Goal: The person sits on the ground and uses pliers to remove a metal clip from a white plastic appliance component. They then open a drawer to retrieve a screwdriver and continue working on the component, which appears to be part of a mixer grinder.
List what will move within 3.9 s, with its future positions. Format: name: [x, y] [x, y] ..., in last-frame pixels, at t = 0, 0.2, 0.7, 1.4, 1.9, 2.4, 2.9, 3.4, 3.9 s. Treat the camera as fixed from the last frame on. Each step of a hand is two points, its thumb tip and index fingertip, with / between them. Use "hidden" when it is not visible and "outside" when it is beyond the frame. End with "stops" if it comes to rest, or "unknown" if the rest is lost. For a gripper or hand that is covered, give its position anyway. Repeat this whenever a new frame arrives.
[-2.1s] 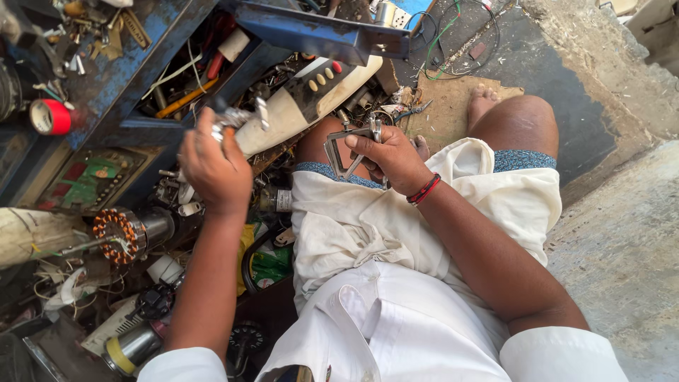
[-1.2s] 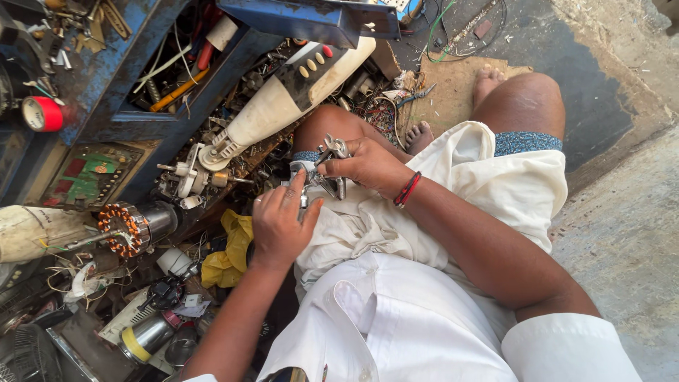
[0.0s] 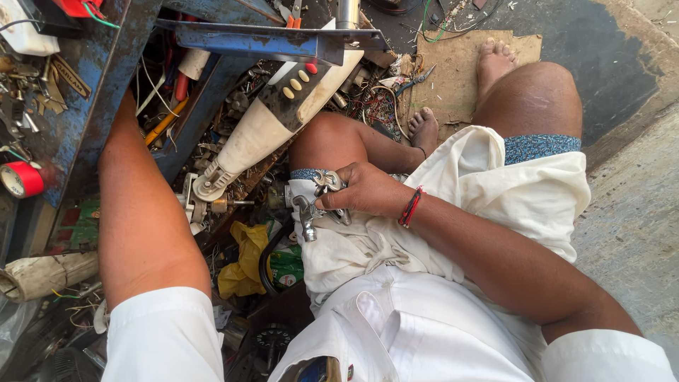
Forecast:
left hand: [129, 54]/[112, 49] [131, 60]/[112, 57] [128, 64]/[102, 65] [145, 35]/[138, 32] [134, 37]/[128, 37] [132, 65]/[127, 65] [147, 63]/[147, 65] [156, 77]/[121, 51] [163, 51]/[145, 46]

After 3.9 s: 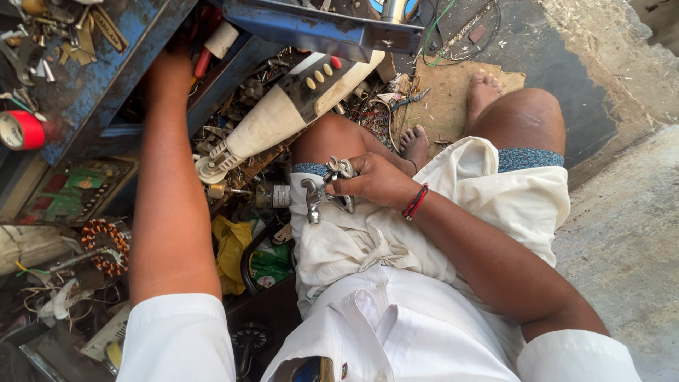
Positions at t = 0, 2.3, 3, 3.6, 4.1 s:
chrome water tap: [313, 196] [324, 181] [344, 180] [362, 169] [357, 164]
metal frame clamp: [341, 187] [350, 177] [370, 184] [389, 176] [382, 172]
left hand: [184, 28]/[164, 22] [190, 32]/[180, 17] [244, 9]/outside outside outside
right hand: [330, 192]/[325, 188] [351, 167]/[350, 169] [374, 171]/[378, 173] [394, 165]/[405, 180] [385, 159]/[399, 183]

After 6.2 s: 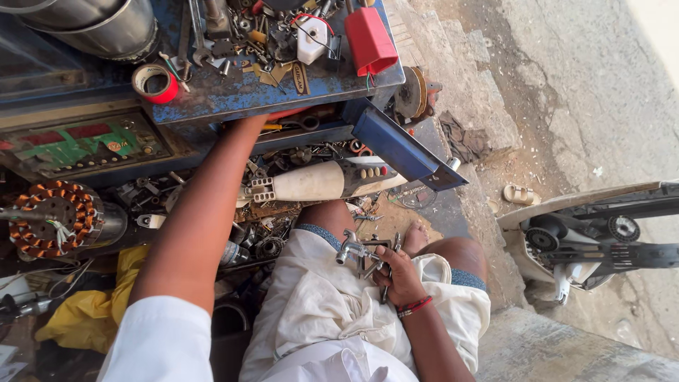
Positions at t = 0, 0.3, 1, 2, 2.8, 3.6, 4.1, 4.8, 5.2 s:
chrome water tap: [350, 247] [355, 243] [360, 239] [357, 237] [358, 240] [364, 240] [354, 235] [315, 228] [311, 204]
metal frame clamp: [372, 258] [377, 254] [382, 253] [378, 251] [379, 253] [384, 253] [374, 250] [335, 239] [332, 217]
long steel spanner: hidden hidden hidden hidden hidden hidden hidden [358, 236] [386, 241]
left hand: [308, 77]/[305, 60] [298, 135]/[290, 105] [293, 95]/[294, 78] [290, 101]/[291, 85] [284, 100]/[284, 75] [333, 104]/[330, 84] [354, 240]/[354, 224] [329, 239]/[327, 216] [317, 211]/[324, 188]
right hand: [380, 248]/[383, 259] [388, 246]/[388, 261] [393, 244]/[393, 259] [388, 242]/[389, 256] [390, 243]/[388, 256] [394, 245]/[395, 258] [385, 245]/[387, 259] [340, 232]/[338, 241] [371, 227]/[356, 228]

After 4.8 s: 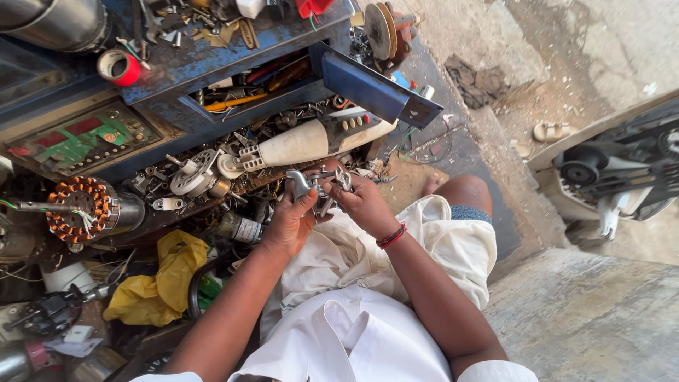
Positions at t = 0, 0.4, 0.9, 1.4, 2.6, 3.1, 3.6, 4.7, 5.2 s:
chrome water tap: [300, 184] [289, 160] [252, 83] hidden hidden hidden hidden hidden hidden
metal frame clamp: [321, 191] [314, 170] [263, 89] hidden hidden hidden hidden hidden hidden
long steel spanner: [344, 186] [371, 185] [397, 182] [399, 182] [397, 181] [398, 175] [362, 185] [276, 169] [207, 139]
short steel spanner: hidden hidden hidden hidden hidden hidden hidden [297, 168] [316, 173]
left hand: [312, 191]/[312, 171] [293, 165]/[303, 145] [242, 68]/[249, 73] [206, 26]/[217, 21] [230, 74]/[226, 55] [232, 71]/[227, 53] [348, 220]/[353, 214] [259, 190]/[270, 191] [200, 176]/[214, 174]
right hand: [325, 184]/[326, 194] [352, 173]/[340, 178] [384, 162]/[372, 171] [386, 162]/[377, 173] [382, 162]/[379, 171] [384, 162]/[380, 172] [358, 165]/[346, 176] [299, 159]/[283, 164] [317, 169]/[308, 168]

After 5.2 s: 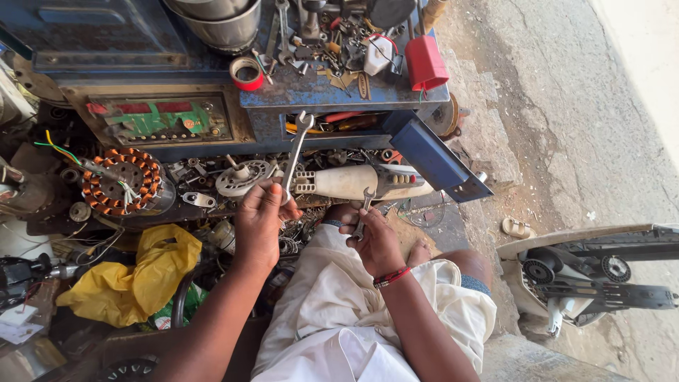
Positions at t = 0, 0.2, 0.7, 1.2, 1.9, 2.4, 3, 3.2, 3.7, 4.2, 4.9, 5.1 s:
long steel spanner: [294, 157] [331, 193] [342, 193] [306, 132] hidden hidden hidden hidden hidden hidden hidden hidden
short steel spanner: [363, 213] [354, 212] [350, 191] hidden hidden hidden hidden hidden hidden hidden hidden hidden
white plastic fan stand with buttons: [363, 181] [363, 181] [363, 181] [363, 181] [363, 181] [363, 181] [363, 181] [361, 182] [363, 183] [367, 188] [352, 169] [355, 174]
left hand: [276, 188]/[286, 189] [312, 216]/[319, 217] [320, 223]/[320, 215] [278, 254]/[282, 249] [270, 248]/[275, 244] [277, 250]/[283, 246] [294, 254]/[299, 250] [296, 254]/[302, 249] [288, 243]/[288, 236] [310, 235]/[306, 221] [300, 244]/[296, 232] [311, 227]/[306, 214]
right hand: [365, 210]/[355, 206] [360, 207]/[346, 206] [348, 191]/[337, 191] [324, 105]/[324, 99] [264, 104]/[261, 79] [281, 116]/[284, 101] [363, 188]/[360, 168] [352, 202]/[355, 166] [349, 201]/[351, 168] [351, 206]/[351, 172] [349, 186]/[335, 148] [346, 195]/[343, 153]

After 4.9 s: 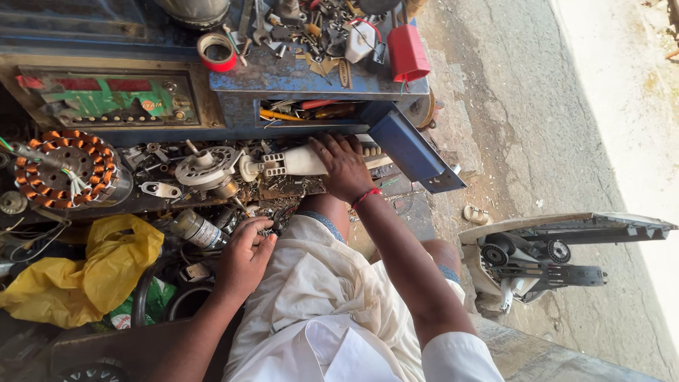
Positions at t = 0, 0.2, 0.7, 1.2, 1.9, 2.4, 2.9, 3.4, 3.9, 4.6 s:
white plastic fan stand with buttons: [328, 158] [330, 163] [329, 163] [341, 165] stops
red-handled pliers: [318, 104] [318, 104] [321, 102] [323, 99] [307, 119] [292, 163] [358, 216] [390, 239] stops
left hand: [275, 237]/[271, 224] [287, 220]/[282, 206] [323, 101]/[326, 93] [326, 104]/[319, 97] [300, 139]/[288, 138] [285, 190]/[272, 182] [352, 250]/[345, 233] [319, 156]/[312, 152] [303, 101]/[306, 92] [360, 66]/[354, 50]
right hand: [324, 177]/[311, 136] [322, 186]/[319, 142] [333, 187]/[340, 150] [370, 194]/[383, 169] [344, 201]/[351, 178] [342, 193]/[347, 175] [365, 203]/[356, 197] [403, 226]/[396, 217] [399, 223]/[392, 213] [398, 222]/[392, 214]

